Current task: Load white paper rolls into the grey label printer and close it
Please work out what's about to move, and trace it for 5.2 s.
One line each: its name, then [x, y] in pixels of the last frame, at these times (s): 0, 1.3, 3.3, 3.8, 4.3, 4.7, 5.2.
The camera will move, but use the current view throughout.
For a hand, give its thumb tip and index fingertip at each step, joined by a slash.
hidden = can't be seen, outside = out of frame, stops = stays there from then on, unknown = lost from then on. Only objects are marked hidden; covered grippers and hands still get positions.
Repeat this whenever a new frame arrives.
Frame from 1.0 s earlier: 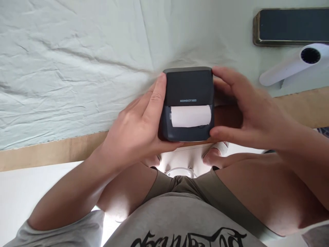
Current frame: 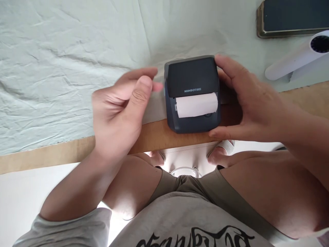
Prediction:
left hand: [161, 89]/[165, 75] [162, 113]/[144, 92] unknown
right hand: [209, 136]/[209, 58] [209, 140]/[207, 64] [208, 142]/[206, 61] [209, 142]/[209, 57] [208, 141]/[205, 63] stops

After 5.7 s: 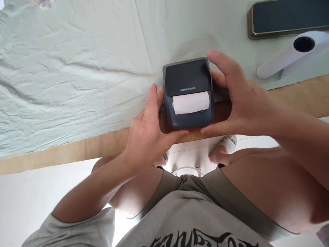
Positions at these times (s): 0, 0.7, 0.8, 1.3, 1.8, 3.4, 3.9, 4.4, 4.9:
thick white paper roll with small core: [191, 103] [191, 103] [191, 103] [188, 87] [253, 20] [228, 67] stops
thin white paper roll with wide black core: [285, 58] [285, 58] [285, 58] [285, 58] [285, 58] [285, 58] [239, 53] [206, 49] [187, 67]
left hand: [188, 135]/[164, 79] [189, 127]/[171, 84] [189, 127]/[170, 84] [190, 128]/[167, 85] [187, 127]/[165, 84] [188, 128]/[168, 85] [188, 128]/[170, 85] [188, 128]/[169, 84] [191, 130]/[168, 86]
right hand: [198, 132]/[199, 56] [204, 66]/[206, 40] [211, 29]/[208, 21] [187, 87]/[182, 73] [240, 49]/[228, 41] unknown

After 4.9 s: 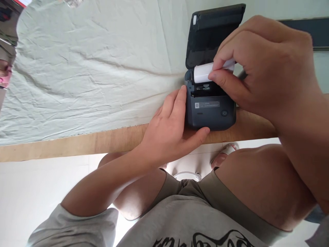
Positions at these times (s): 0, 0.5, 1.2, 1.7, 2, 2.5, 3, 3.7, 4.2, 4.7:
thin white paper roll with wide black core: [211, 71] [207, 82] [211, 96] [211, 96] [211, 96] [214, 105] [214, 105] [214, 105] [214, 105] [210, 90]
left hand: [210, 131]/[188, 87] [207, 130]/[187, 86] [199, 125]/[207, 109] [201, 127]/[206, 111] [201, 127]/[207, 111] [203, 129]/[204, 89] [200, 128]/[203, 93] [200, 132]/[191, 86] [197, 125]/[183, 84] [200, 126]/[183, 86]
right hand: [215, 67]/[217, 69] [213, 75]/[215, 75] [245, 60]/[243, 18] [260, 49]/outside [236, 67]/[239, 9] [219, 83]/[222, 59] [211, 89]/[213, 62] [225, 91]/[226, 53] [222, 87]/[229, 51] [219, 72]/[213, 67]

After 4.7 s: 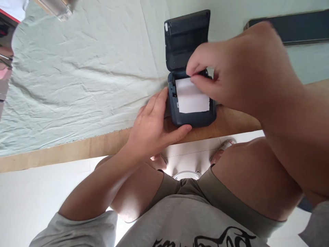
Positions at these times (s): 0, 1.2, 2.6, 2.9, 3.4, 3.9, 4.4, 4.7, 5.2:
thick white paper roll with small core: [223, 74] [223, 74] [241, 43] [196, 62] [189, 86] [193, 93] [193, 93] [191, 94] [193, 96]
thin white paper roll with wide black core: [191, 91] [313, 41] hidden [287, 52] stops
left hand: [186, 125]/[169, 88] [184, 125]/[172, 86] [185, 125]/[171, 87] [188, 126]/[170, 87] [184, 124]/[170, 88] [193, 125]/[192, 91] [194, 126]/[191, 98] [193, 126]/[199, 108] [188, 125]/[198, 126]
right hand: [197, 73]/[193, 69] [276, 45]/[276, 51] [232, 60]/[236, 31] [196, 62]/[187, 53] [193, 77]/[190, 77] [196, 84]/[193, 90] [194, 86]/[194, 61] [195, 89]/[195, 59] [218, 62]/[219, 26]

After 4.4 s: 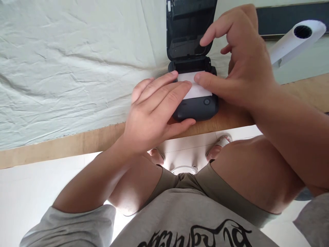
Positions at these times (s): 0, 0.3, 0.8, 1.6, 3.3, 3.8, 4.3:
thick white paper roll with small core: [195, 84] [193, 84] [195, 87] [197, 97] [197, 97] [230, 73] [296, 27]
left hand: [195, 119]/[193, 88] [194, 119]/[202, 99] [189, 118]/[199, 119] [186, 116]/[190, 78] [187, 118]/[167, 77] [187, 118]/[170, 79] [188, 119]/[171, 78]
right hand: [197, 76]/[196, 49] [198, 78]/[198, 46] [223, 49]/[224, 9] [192, 78]/[186, 58] [201, 39]/[207, 45] unknown

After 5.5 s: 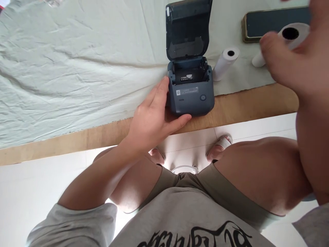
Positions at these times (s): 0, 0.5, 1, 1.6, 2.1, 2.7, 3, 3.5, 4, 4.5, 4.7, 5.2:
thin white paper roll with wide black core: [282, 41] [246, 50] [205, 60] [191, 68] [188, 81] [191, 83] [190, 84] [190, 92] stops
left hand: [183, 116]/[172, 78] [184, 116]/[170, 79] [183, 116]/[172, 80] [185, 117]/[174, 80] [185, 117]/[184, 83] [182, 116]/[184, 92] [182, 115]/[184, 91] [182, 116]/[178, 74] [182, 117]/[176, 76] [188, 119]/[169, 79] [187, 119]/[172, 78] [187, 118]/[179, 86]

